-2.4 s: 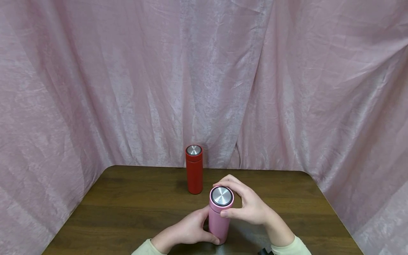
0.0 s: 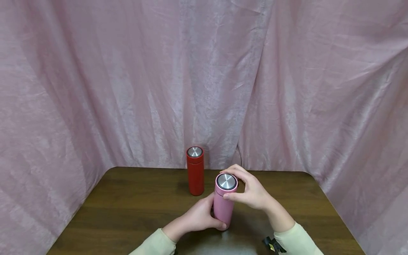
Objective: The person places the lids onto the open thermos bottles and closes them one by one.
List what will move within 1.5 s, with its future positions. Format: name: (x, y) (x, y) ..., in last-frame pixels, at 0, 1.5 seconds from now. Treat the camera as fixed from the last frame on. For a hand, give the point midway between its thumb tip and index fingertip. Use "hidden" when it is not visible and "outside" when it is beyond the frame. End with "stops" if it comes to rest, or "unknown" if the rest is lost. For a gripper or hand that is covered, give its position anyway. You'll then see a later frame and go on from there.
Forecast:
pink thermos bottle: (224, 201) (235, 174)
left hand: (224, 211) (234, 183)
right hand: (220, 185) (231, 157)

